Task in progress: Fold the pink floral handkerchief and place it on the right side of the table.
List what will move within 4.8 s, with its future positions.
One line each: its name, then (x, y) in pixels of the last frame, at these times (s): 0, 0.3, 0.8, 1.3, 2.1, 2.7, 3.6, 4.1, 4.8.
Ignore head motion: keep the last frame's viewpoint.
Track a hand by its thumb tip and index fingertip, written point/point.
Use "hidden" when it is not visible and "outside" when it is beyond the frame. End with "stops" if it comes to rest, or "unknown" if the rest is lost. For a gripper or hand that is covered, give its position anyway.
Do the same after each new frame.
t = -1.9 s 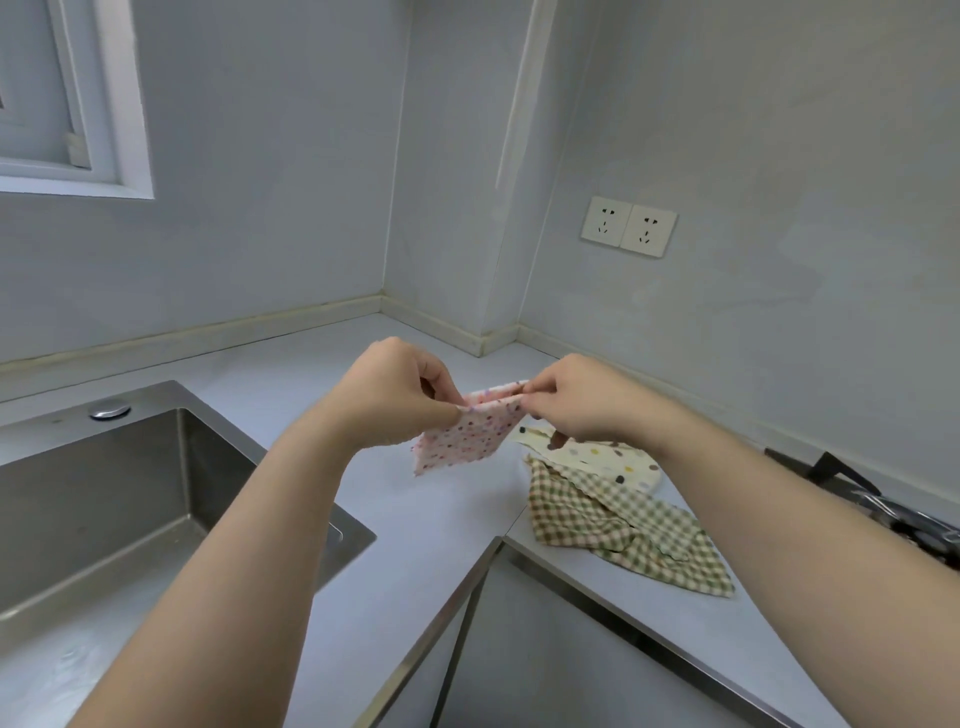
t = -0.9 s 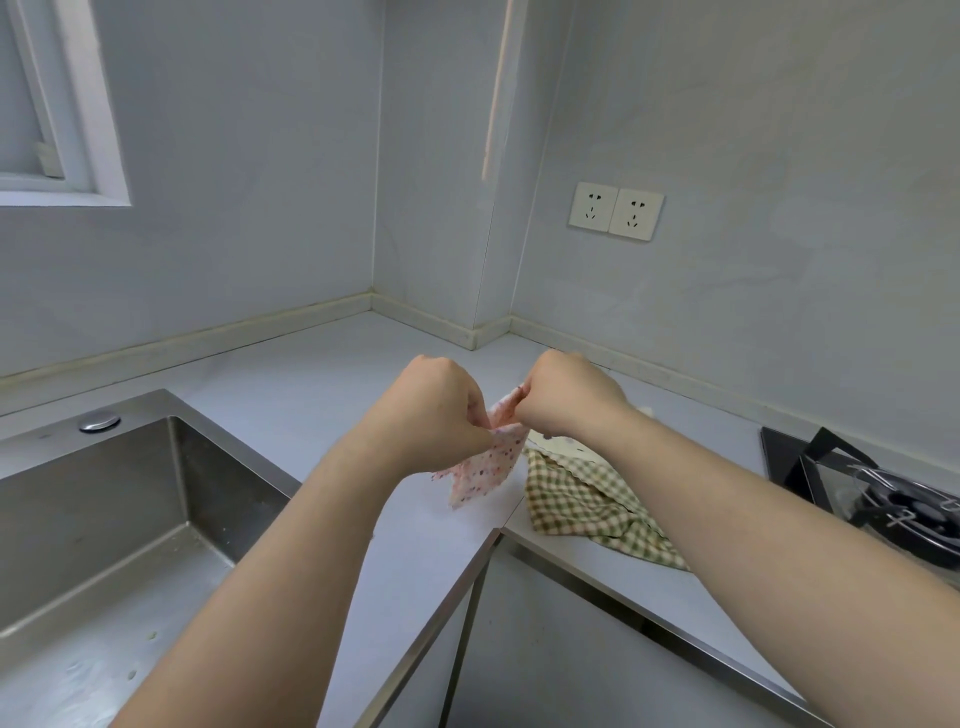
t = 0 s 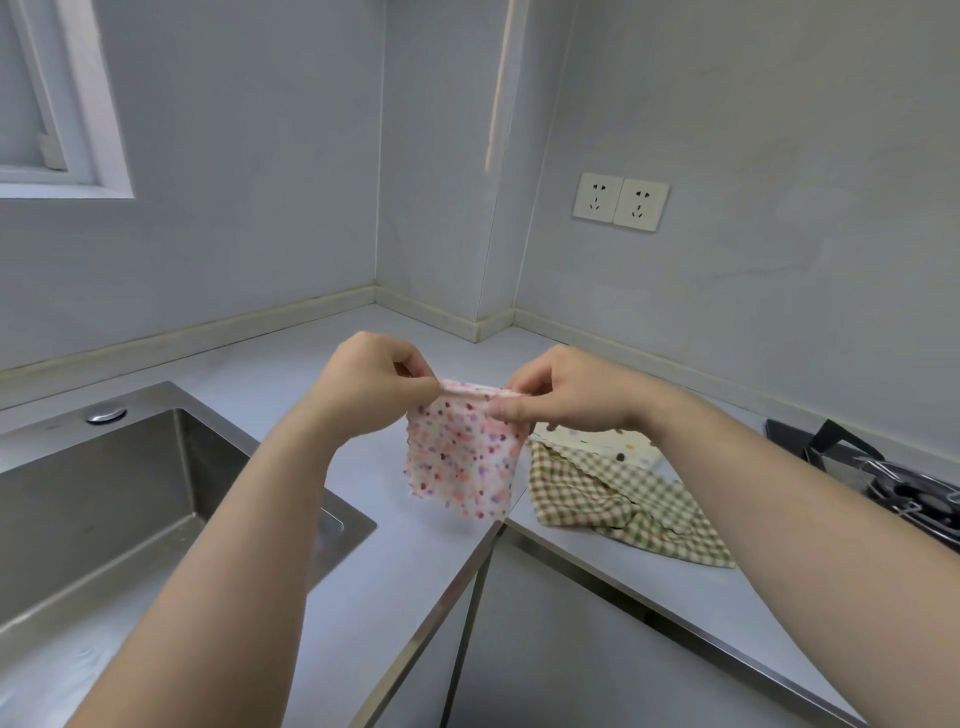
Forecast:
pink floral handkerchief: (463, 450) (462, 443) (459, 424) (459, 421) (488, 444) (584, 508) outside hidden hidden
left hand: (423, 388)/(432, 395) (413, 380)/(426, 378) (425, 344)/(440, 326) (411, 344)/(427, 329) (443, 378)/(449, 419) (550, 429)/(552, 475) outside unknown
right hand: (481, 403)/(498, 424) (487, 399)/(514, 427) (473, 419)/(522, 443) (505, 394)/(503, 406) (543, 390)/(525, 423) (664, 452)/(637, 484) outside unknown

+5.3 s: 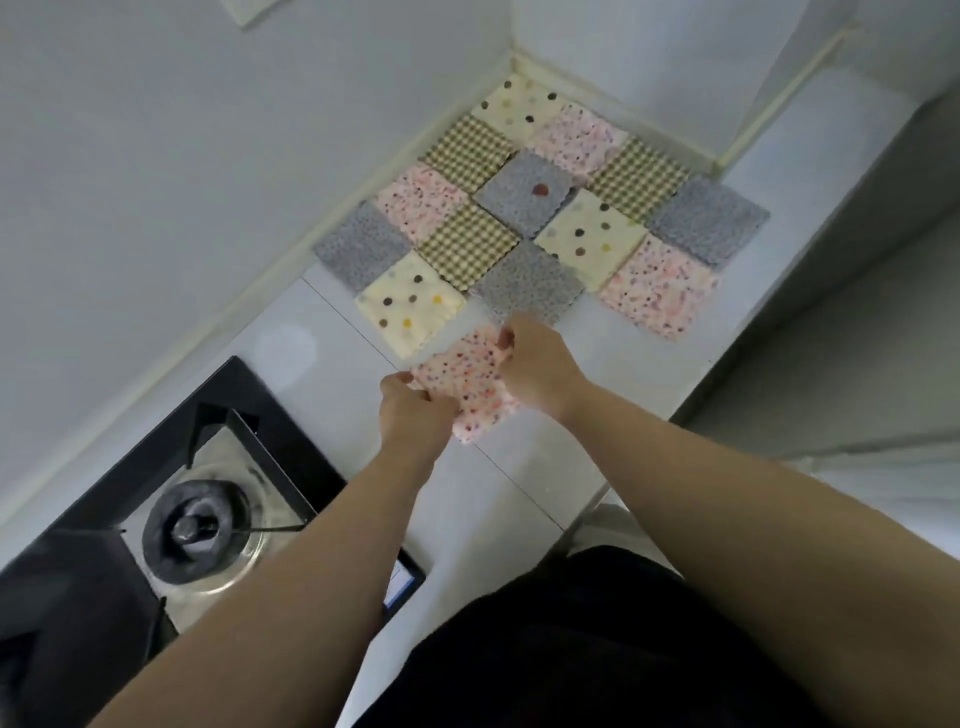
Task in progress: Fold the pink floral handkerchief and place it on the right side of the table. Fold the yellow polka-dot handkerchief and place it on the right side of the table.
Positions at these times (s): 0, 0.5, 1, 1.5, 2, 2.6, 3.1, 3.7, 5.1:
pink floral handkerchief: (468, 383) (454, 361) (461, 360) (452, 356) (468, 346) (468, 346) hidden hidden hidden
left hand: (453, 406)/(412, 378) (438, 367)/(398, 353) (451, 383)/(440, 350) (433, 393)/(432, 360) (393, 509)/(405, 484) outside outside outside unknown
right hand: (521, 362)/(503, 349) (496, 343)/(487, 332) (495, 359)/(478, 340) (482, 348)/(472, 342) (442, 431)/(429, 441) outside outside outside outside

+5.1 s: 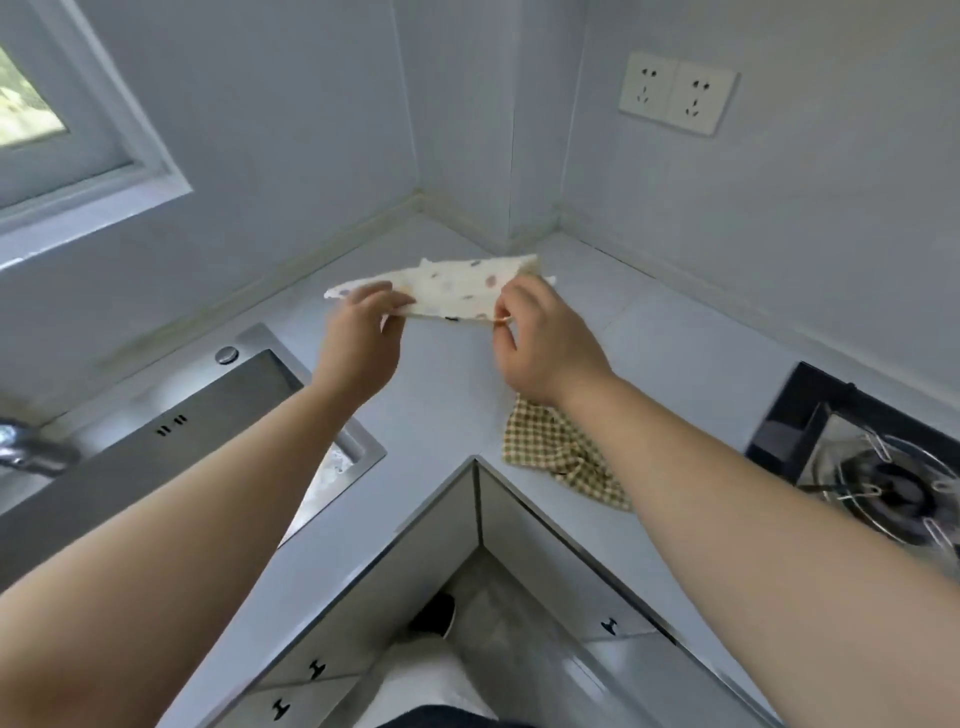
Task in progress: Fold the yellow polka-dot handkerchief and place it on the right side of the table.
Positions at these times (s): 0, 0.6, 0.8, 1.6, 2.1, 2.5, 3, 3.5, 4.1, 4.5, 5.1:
yellow polka-dot handkerchief: (447, 288) (404, 418) (399, 455) (407, 434) (401, 432) (405, 424) (421, 405) (418, 411) (427, 415) (426, 410) (415, 414)
left hand: (394, 316)/(407, 307) (369, 450)/(367, 449) (362, 481)/(357, 481) (352, 412)/(347, 418) (355, 408)/(355, 389) (352, 401)/(354, 386) (360, 380)/(358, 371) (355, 375)/(355, 376) (360, 406)/(362, 388) (356, 387)/(362, 384) (342, 388)/(344, 379)
right hand: (506, 321)/(502, 317) (453, 453)/(462, 459) (455, 478)/(466, 482) (461, 416)/(462, 412) (452, 413)/(448, 407) (462, 408)/(459, 403) (474, 398)/(470, 394) (476, 412)/(475, 403) (486, 401)/(481, 399) (479, 394)/(482, 395) (469, 407)/(478, 400)

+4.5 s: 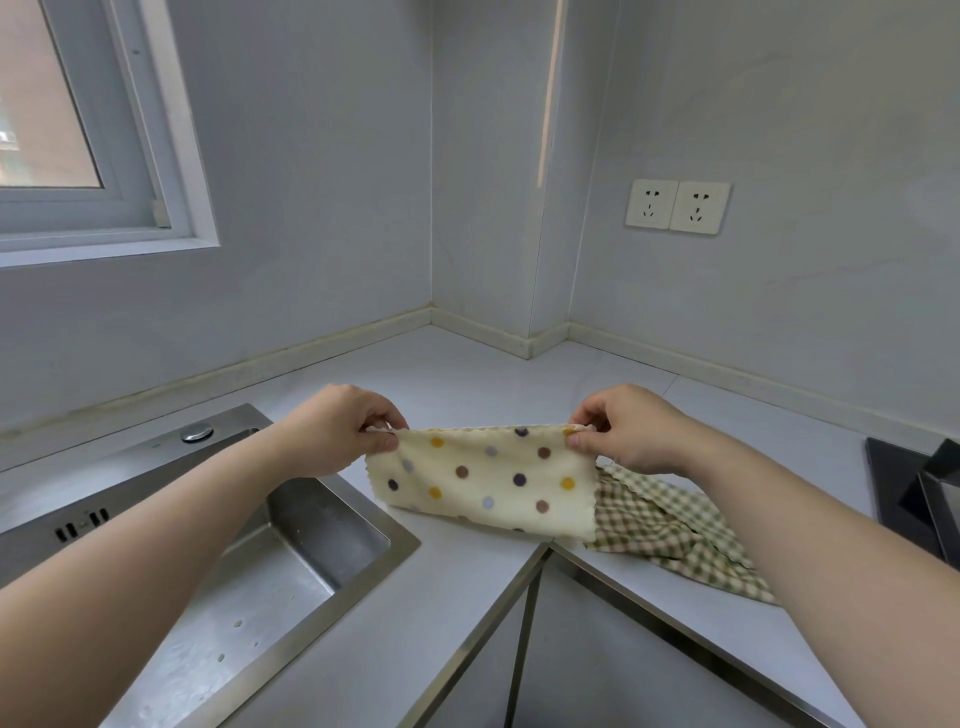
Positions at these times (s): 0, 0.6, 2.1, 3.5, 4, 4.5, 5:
yellow polka-dot handkerchief: (483, 477) (473, 477) (456, 478) (472, 483) (457, 482) (456, 481) (463, 484)
left hand: (395, 438)/(404, 434) (381, 433)/(383, 422) (384, 493)/(381, 489) (442, 476)/(408, 434) (429, 463)/(418, 435) (445, 484)/(438, 449) (419, 472)/(406, 441)
right hand: (564, 437)/(570, 436) (565, 440)/(571, 437) (552, 502)/(541, 507) (556, 455)/(542, 444) (461, 470)/(468, 445) (471, 472)/(483, 442) (512, 472)/(526, 447)

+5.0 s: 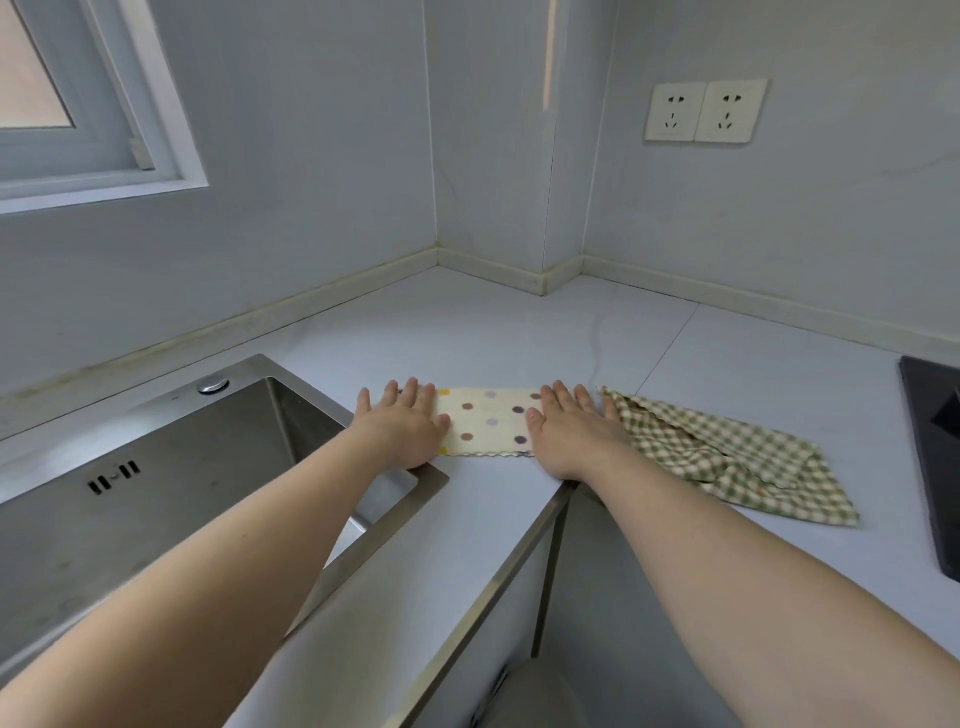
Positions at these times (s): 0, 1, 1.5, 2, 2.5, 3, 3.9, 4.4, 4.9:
yellow polka-dot handkerchief: (486, 422) (488, 426) (514, 437) (515, 435) (487, 438) (482, 440) (473, 444) (487, 417) (495, 409)
left hand: (440, 412)/(425, 383) (560, 447)/(509, 389) (561, 458)/(526, 379) (505, 359)/(559, 390) (463, 397)/(467, 408) (450, 400)/(442, 391) (441, 400)/(427, 401) (478, 349)/(477, 335) (480, 333)/(495, 305)
right hand: (536, 407)/(548, 381) (555, 370)/(558, 362) (544, 376)/(545, 353) (525, 375)/(532, 345) (529, 391)/(522, 384) (514, 405)/(526, 383) (507, 427)/(522, 394) (515, 389)/(520, 377) (536, 406)/(544, 396)

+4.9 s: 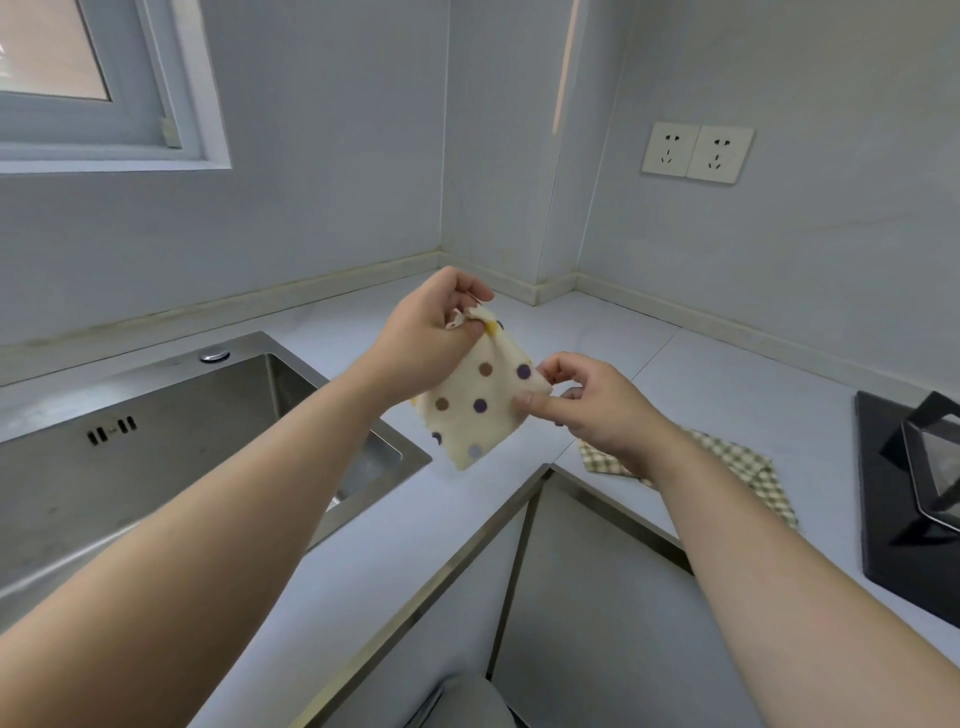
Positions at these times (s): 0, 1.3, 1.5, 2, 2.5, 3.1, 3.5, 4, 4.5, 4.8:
yellow polka-dot handkerchief: (478, 392) (540, 420) (575, 436) (764, 517) outside hidden hidden hidden hidden hidden
left hand: (472, 323)/(488, 298) (502, 351)/(507, 339) (538, 367)/(550, 405) (714, 418)/(723, 469) outside unknown
right hand: (516, 391)/(524, 385) (614, 365)/(579, 394) (653, 369)/(631, 394) (887, 467)/(845, 500) outside unknown

